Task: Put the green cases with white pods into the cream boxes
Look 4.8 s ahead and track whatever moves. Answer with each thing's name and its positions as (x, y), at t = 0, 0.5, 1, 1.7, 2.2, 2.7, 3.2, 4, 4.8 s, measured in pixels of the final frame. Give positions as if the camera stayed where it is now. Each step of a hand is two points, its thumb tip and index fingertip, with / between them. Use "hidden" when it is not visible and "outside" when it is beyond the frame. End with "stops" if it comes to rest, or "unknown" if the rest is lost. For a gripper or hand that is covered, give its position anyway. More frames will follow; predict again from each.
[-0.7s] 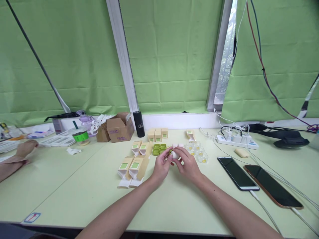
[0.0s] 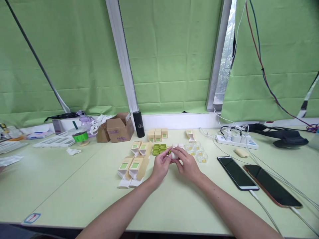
clear plastic cover: (202, 158) (202, 158) (202, 158) (202, 158) (202, 158) (202, 158) (202, 158) (202, 158) (187, 159)
left hand: (173, 154)/(173, 146) (173, 154)/(174, 147) (173, 154)/(173, 147) (176, 156)/(173, 147) (174, 156)/(171, 146) (170, 154)/(167, 146) (166, 156)/(171, 147) (171, 157)/(172, 149) (170, 149)/(168, 147)
right hand: (175, 158)/(170, 150) (176, 158)/(170, 150) (176, 159)/(169, 150) (176, 159)/(169, 150) (176, 158)/(173, 147) (176, 154)/(179, 145) (177, 151)/(179, 147) (179, 150)/(179, 154) (192, 162)/(191, 160)

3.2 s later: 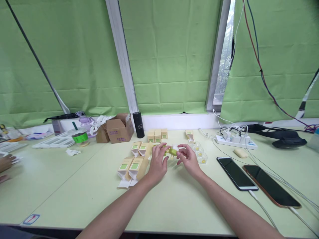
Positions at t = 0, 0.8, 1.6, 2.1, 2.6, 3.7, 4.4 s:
green plastic case: (172, 152) (172, 154) (166, 149) (164, 147) (163, 147) (164, 147) (167, 150)
white pod: (177, 153) hidden hidden (167, 149) (167, 148) (167, 149) (170, 152)
clear plastic cover: (202, 159) (202, 159) (187, 159) (176, 163) (177, 160) (174, 153) (174, 154)
left hand: (166, 156)/(171, 147) (170, 157)/(172, 149) (170, 150)/(167, 148) (166, 147)/(166, 148) (164, 147)/(166, 149) (165, 147)/(166, 149) (169, 150)/(168, 148)
right hand: (176, 151)/(179, 148) (179, 151)/(179, 154) (191, 163)/(191, 160) (184, 159)/(179, 152) (176, 164)/(174, 154) (177, 155)/(179, 150) (176, 157)/(177, 151)

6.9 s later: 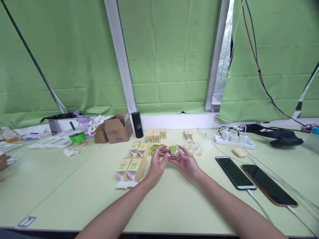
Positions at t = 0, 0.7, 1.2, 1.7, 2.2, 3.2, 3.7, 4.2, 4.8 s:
green plastic case: (173, 149) (174, 150) (171, 152) (169, 154) (171, 161) (171, 166) stops
clear plastic cover: (174, 153) (174, 153) (171, 156) (172, 161) (173, 166) (173, 170) (173, 170) (173, 170) hidden
cream box with green label: (188, 134) (188, 134) (188, 134) (188, 134) (188, 134) (188, 134) (187, 130) (181, 126) (164, 144)
left hand: (169, 153)/(167, 148) (170, 153)/(167, 148) (174, 157)/(168, 147) (172, 160)/(170, 149) (173, 168)/(174, 157) (169, 157)/(170, 155) (165, 154)/(167, 153) (165, 149)/(166, 148) (163, 147)/(164, 143)
right hand: (178, 151)/(178, 147) (178, 151)/(179, 147) (175, 157)/(178, 146) (181, 149)/(183, 143) (192, 142)/(189, 140) (186, 139)/(185, 140) (189, 134)/(187, 133) (183, 139)/(180, 131) (175, 164)/(167, 159)

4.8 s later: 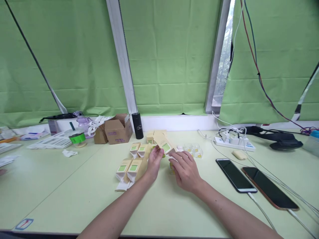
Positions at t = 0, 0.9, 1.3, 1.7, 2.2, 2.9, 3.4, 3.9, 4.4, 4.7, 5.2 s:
cream box with green label: (165, 145) (171, 153) (173, 151) (174, 152) (173, 153) (172, 153) (173, 153) (175, 151) (173, 152) stops
left hand: (164, 149)/(164, 144) (167, 152)/(168, 146) (166, 154)/(164, 144) (172, 160)/(171, 148) (171, 158)/(170, 149) (170, 157)/(170, 149) (172, 158)/(170, 149) (179, 172)/(171, 146) (172, 161)/(169, 147) (171, 159)/(168, 147) (169, 158)/(167, 149)
right hand: (176, 166)/(168, 161) (181, 158)/(174, 151) (182, 155)/(176, 149) (181, 156)/(177, 149) (178, 159)/(177, 149) (178, 159)/(176, 150) (177, 158)/(176, 150) (180, 154)/(179, 147) (178, 156)/(176, 149) (179, 158)/(175, 149) (177, 160)/(175, 150)

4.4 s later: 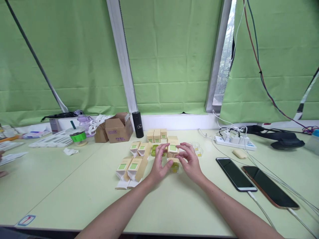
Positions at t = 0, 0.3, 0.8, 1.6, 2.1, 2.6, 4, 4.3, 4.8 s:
green plastic case: (175, 167) (175, 167) (175, 167) (175, 167) (175, 167) (175, 167) (175, 167) (173, 165) (180, 159)
clear plastic cover: (175, 171) (175, 171) (175, 171) (175, 171) (175, 171) (175, 171) (175, 171) (174, 171) (180, 165)
cream box with green label: (173, 150) (172, 151) (171, 151) (171, 151) (171, 151) (171, 151) (164, 144) (162, 144) (167, 153)
left hand: (172, 160)/(169, 145) (170, 157)/(168, 146) (169, 156)/(167, 147) (170, 156)/(167, 147) (170, 155)/(167, 147) (171, 155)/(167, 148) (167, 151)/(162, 147) (164, 149)/(160, 146) (167, 157)/(164, 149)
right hand: (178, 155)/(176, 147) (178, 157)/(175, 148) (177, 159)/(175, 149) (176, 159)/(174, 149) (176, 158)/(174, 150) (177, 157)/(174, 150) (174, 163)/(169, 152) (175, 164)/(171, 157) (184, 164)/(179, 158)

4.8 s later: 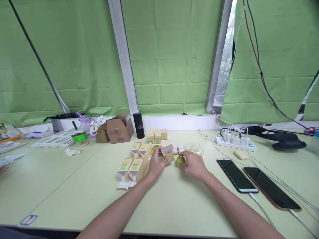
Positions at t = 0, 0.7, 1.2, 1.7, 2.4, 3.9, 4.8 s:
green plastic case: (180, 160) (182, 159) (187, 146) (176, 151) (177, 155) (174, 161) (175, 161)
clear plastic cover: (180, 165) (182, 164) (184, 149) (173, 156) (175, 159) hidden hidden
cream box with green label: (167, 154) (173, 162) (173, 162) (174, 163) stops
right hand: (185, 164)/(180, 159) (185, 164)/(181, 158) (187, 150)/(187, 144) (180, 156)/(178, 146) (180, 159)/(176, 152) (176, 158)/(173, 161) (184, 152)/(182, 149)

